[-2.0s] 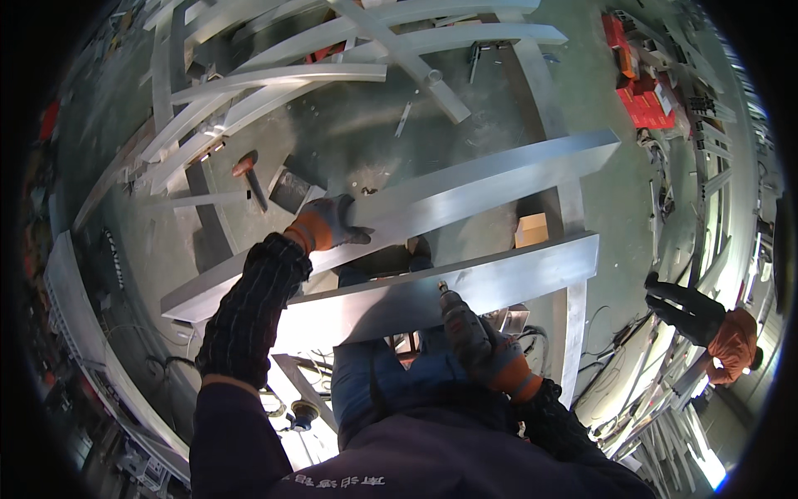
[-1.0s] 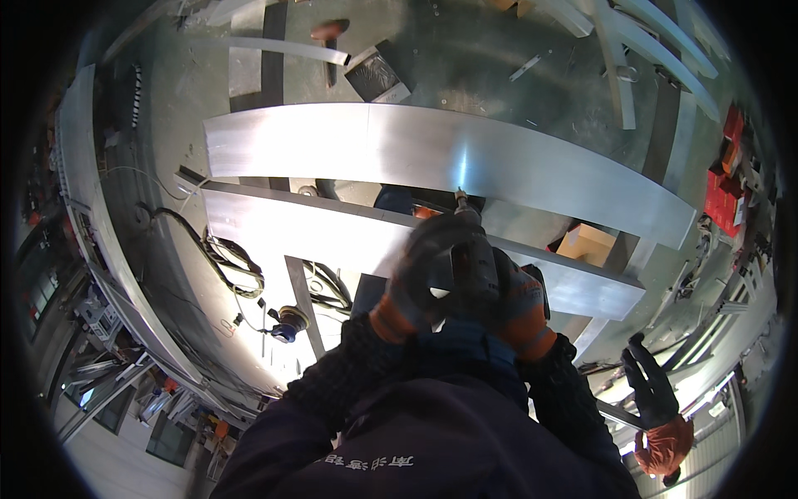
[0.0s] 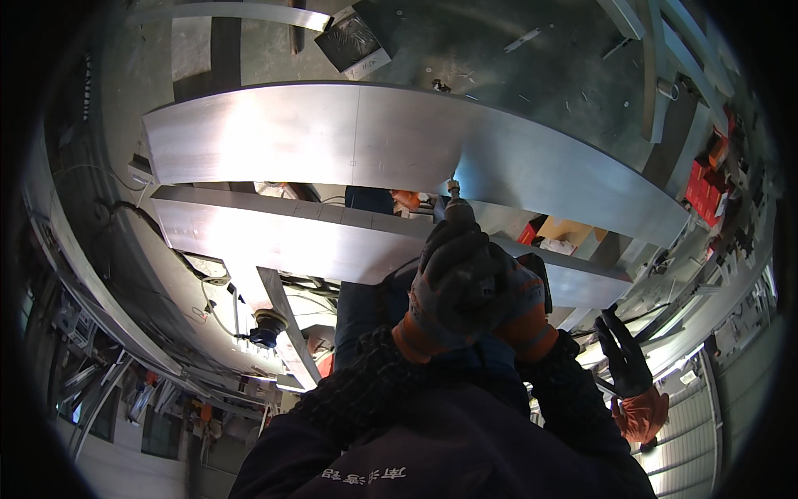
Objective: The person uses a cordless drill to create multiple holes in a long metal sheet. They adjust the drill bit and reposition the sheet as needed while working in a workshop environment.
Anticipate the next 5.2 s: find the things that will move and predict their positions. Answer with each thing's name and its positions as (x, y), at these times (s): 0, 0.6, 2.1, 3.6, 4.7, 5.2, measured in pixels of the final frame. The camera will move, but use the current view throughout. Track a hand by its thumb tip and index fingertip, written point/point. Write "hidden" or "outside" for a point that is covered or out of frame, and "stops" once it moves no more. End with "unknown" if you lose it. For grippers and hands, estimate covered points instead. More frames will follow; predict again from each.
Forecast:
cordless drill: (461, 218) (459, 216) (453, 209) (433, 216) (435, 212) (426, 202)
left hand: (504, 291)/(498, 253) (500, 291)/(491, 259) (489, 277)/(485, 253) (475, 294)/(469, 271) (477, 287)/(470, 260) (452, 273)/(445, 242)
right hand: (461, 295)/(478, 252) (464, 293)/(478, 256) (446, 298)/(461, 264) (442, 297)/(455, 260) (444, 295)/(459, 255) (420, 304)/(441, 264)

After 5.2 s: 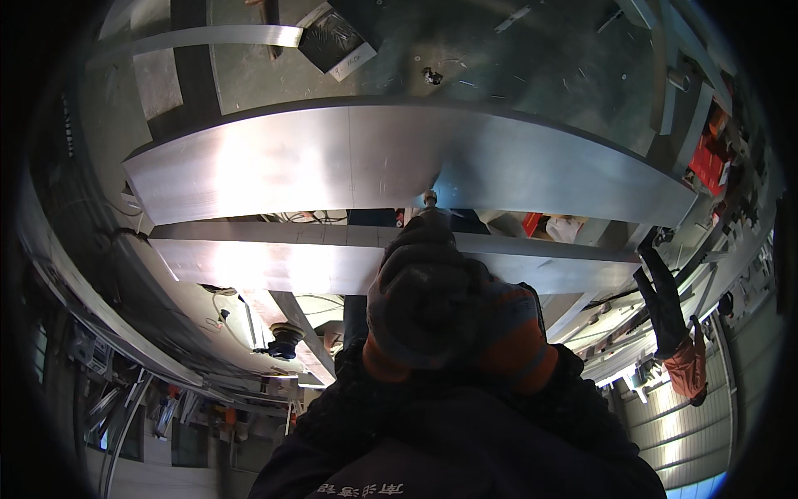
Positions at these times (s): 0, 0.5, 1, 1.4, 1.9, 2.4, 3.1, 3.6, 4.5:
cordless drill: (431, 225) (430, 222) (436, 224) (433, 221) (450, 222) (447, 221) (448, 216) stops
left hand: (464, 303)/(455, 276) (456, 302)/(454, 275) (482, 306)/(474, 281) (473, 299)/(461, 280) (515, 292)/(497, 251) (490, 273)/(482, 249) (512, 281)/(494, 252) (525, 276)/(506, 244) (516, 287)/(496, 262)
right hand: (434, 323)/(451, 279) (429, 326)/(449, 285) (439, 322)/(458, 283) (435, 325)/(454, 289) (480, 310)/(489, 267) (481, 297)/(485, 253) (485, 284)/(495, 252) (489, 281)/(493, 242) (491, 287)/(493, 253)

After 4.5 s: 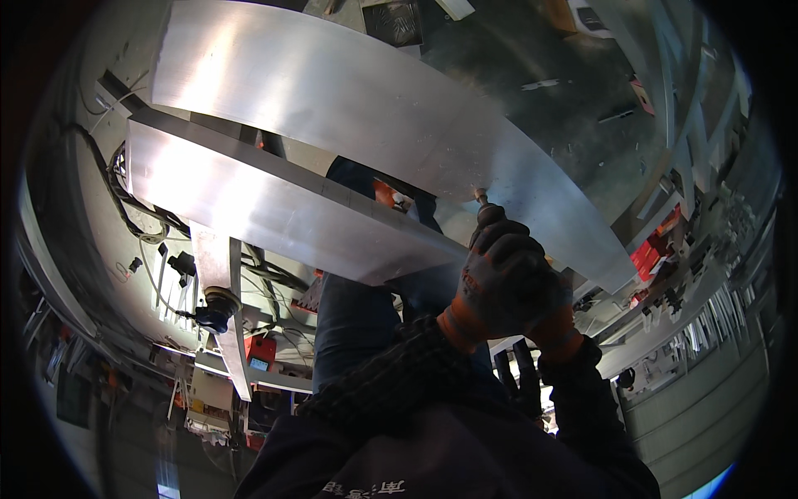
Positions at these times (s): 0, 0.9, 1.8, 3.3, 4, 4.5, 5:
cordless drill: (491, 217) (493, 212) (499, 213) (501, 236) (478, 238) (477, 235) (474, 224)
left hand: (548, 291)/(545, 266) (552, 278)/(547, 252) (553, 273)/(550, 246) (474, 281)/(482, 262) (467, 271)/(461, 285) (461, 268)/(459, 272) (520, 286)/(517, 261)
right hand: (495, 296)/(509, 266) (509, 291)/(517, 259) (517, 283)/(525, 259) (498, 314)/(502, 291) (472, 316)/(475, 294) (469, 318)/(476, 290) (448, 317)/(468, 282)

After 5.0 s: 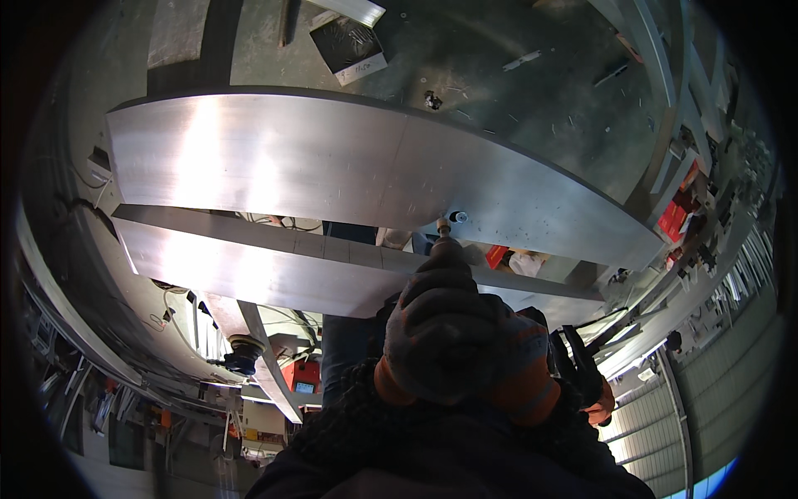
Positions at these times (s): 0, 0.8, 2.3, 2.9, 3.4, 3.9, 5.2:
cordless drill: (448, 254) (454, 262) (453, 243) (456, 242) (458, 239) stops
left hand: (495, 327)/(494, 295) (497, 345)/(497, 312) (517, 308)/(501, 293) (515, 304)/(507, 287) (527, 299)/(517, 270) (522, 298)/(517, 273) (527, 302)/(524, 272)
right hand: (441, 350)/(459, 310) (452, 336)/(459, 299) (475, 315)/(496, 283) (485, 311)/(498, 285) (490, 312)/(509, 260) (496, 318)/(501, 282) (505, 310)/(512, 278)

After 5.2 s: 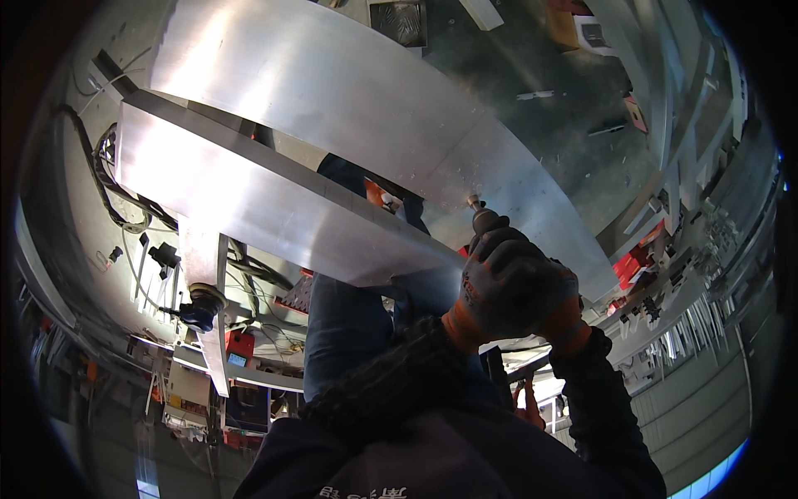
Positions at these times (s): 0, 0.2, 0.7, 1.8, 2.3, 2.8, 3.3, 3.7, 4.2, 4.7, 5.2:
cordless drill: (487, 223) (484, 226) (485, 221) (487, 245) (474, 251) (517, 265) (531, 268) (522, 267) (485, 261) (453, 226) (448, 219)
left hand: (541, 284)/(544, 258) (529, 285)/(531, 261) (538, 276)/(540, 255) (530, 322)/(537, 287) (515, 326)/(524, 285) (463, 319)/(454, 297) (442, 259)/(440, 209) (425, 241)/(430, 219) (414, 250)/(413, 241) (479, 302)/(482, 267) (499, 310)/(493, 277)
right hand: (501, 298)/(513, 271) (487, 300)/(502, 270) (500, 293)/(515, 265) (493, 328)/(501, 296) (491, 310)/(497, 279) (494, 288)/(493, 271) (511, 305)/(500, 294) (519, 295)/(496, 300) (479, 292)/(468, 257) (444, 303)/(460, 262) (439, 306)/(459, 262)

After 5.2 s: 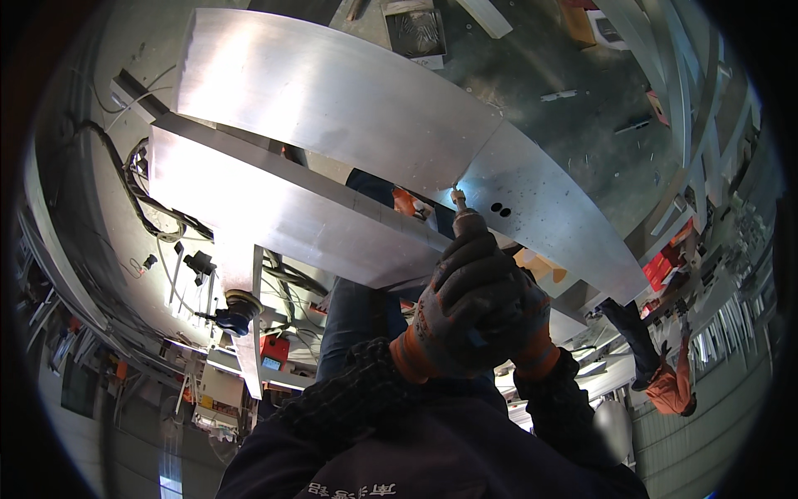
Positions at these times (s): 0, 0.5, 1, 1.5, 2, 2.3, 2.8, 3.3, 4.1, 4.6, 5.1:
cordless drill: (471, 228) (466, 223) (469, 225) (468, 219) (475, 214) (474, 220) (459, 220) (448, 215) (461, 209) (465, 216) (463, 210)
left hand: (519, 316)/(513, 284) (513, 282)/(500, 262) (461, 266)/(448, 254) (535, 304)/(530, 272) (452, 247)/(449, 223) (455, 273)/(444, 253) (494, 288)/(495, 265) (466, 271)/(459, 263) (510, 270)/(509, 241) (498, 270)/(492, 248) (525, 279)/(522, 259)
right hand: (465, 312)/(485, 268) (459, 320)/(476, 278) (465, 318)/(478, 282) (466, 321)/(481, 281) (489, 316)/(500, 270) (482, 314)/(495, 274) (463, 310)/(481, 283) (444, 298)/(467, 284) (472, 290)/(493, 256) (470, 301)/(489, 268) (474, 294)/(496, 250)

